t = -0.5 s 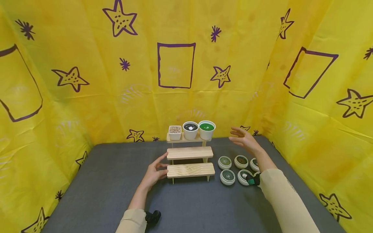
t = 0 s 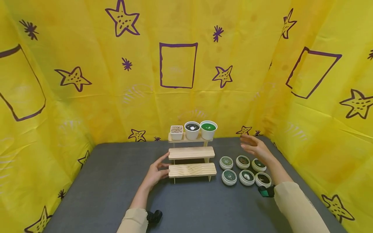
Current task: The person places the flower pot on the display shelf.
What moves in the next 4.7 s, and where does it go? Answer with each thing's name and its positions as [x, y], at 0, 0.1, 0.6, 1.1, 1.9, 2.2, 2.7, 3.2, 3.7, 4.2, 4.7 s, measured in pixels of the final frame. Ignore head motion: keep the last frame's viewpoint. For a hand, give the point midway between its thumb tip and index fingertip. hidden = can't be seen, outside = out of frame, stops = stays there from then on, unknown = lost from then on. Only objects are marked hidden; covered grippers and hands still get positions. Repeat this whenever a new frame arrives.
right hand: [241, 140] [243, 142] [259, 153] [263, 165] [267, 174] [267, 176] [265, 180] [263, 180] [263, 180] [264, 179] [267, 176]

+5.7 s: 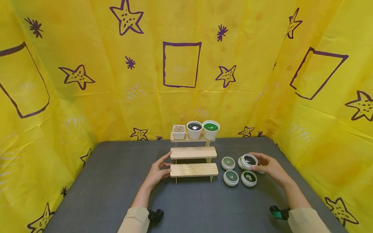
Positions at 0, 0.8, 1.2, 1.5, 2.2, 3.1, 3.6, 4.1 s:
small round white pot with black filling: [249, 161] [224, 150] [216, 149] [209, 148] [191, 150] [180, 149] stops
right hand: [249, 162] [223, 150] [215, 149] [208, 148] [189, 149] [178, 149] stops

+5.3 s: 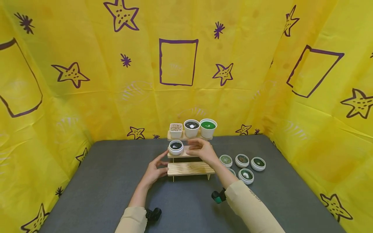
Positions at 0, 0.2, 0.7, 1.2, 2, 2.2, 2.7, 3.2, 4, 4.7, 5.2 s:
right hand: [185, 147] [189, 148] [201, 149] [215, 150] [236, 156] [241, 159] [249, 167] [247, 173] [246, 175] [247, 174] [248, 171]

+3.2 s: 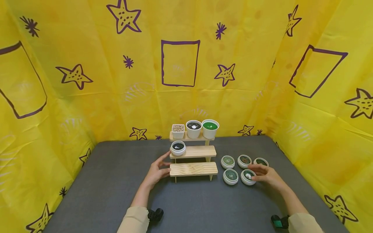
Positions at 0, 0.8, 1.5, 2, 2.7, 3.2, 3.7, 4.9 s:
small round white pot with dark green filling and white center: [248, 177] [248, 177] [249, 176] [250, 172] [244, 161] [236, 156] [223, 152] [200, 148]
right hand: [250, 174] [249, 176] [249, 175] [251, 171] [245, 160] [235, 155] [223, 151] [198, 147]

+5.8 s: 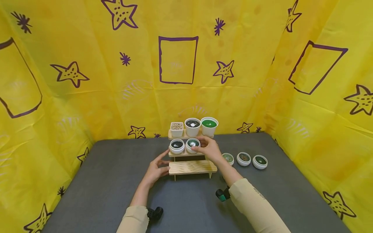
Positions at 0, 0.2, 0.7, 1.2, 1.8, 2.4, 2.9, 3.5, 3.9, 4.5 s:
right hand: [192, 143] [192, 143] [191, 143] [192, 144] [194, 143] [203, 145] [213, 146] [225, 152] [231, 158] [235, 166]

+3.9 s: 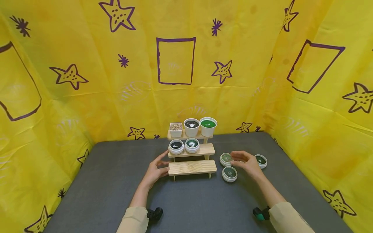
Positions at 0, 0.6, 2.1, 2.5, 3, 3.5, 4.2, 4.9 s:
small round white pot with gray-green filling: [230, 174] [230, 174] [230, 174] [229, 174] [230, 173] [232, 168] [228, 155] [219, 148]
right hand: [231, 158] [234, 166] [229, 174] [229, 174] [229, 173] [232, 169] [228, 155] [219, 148]

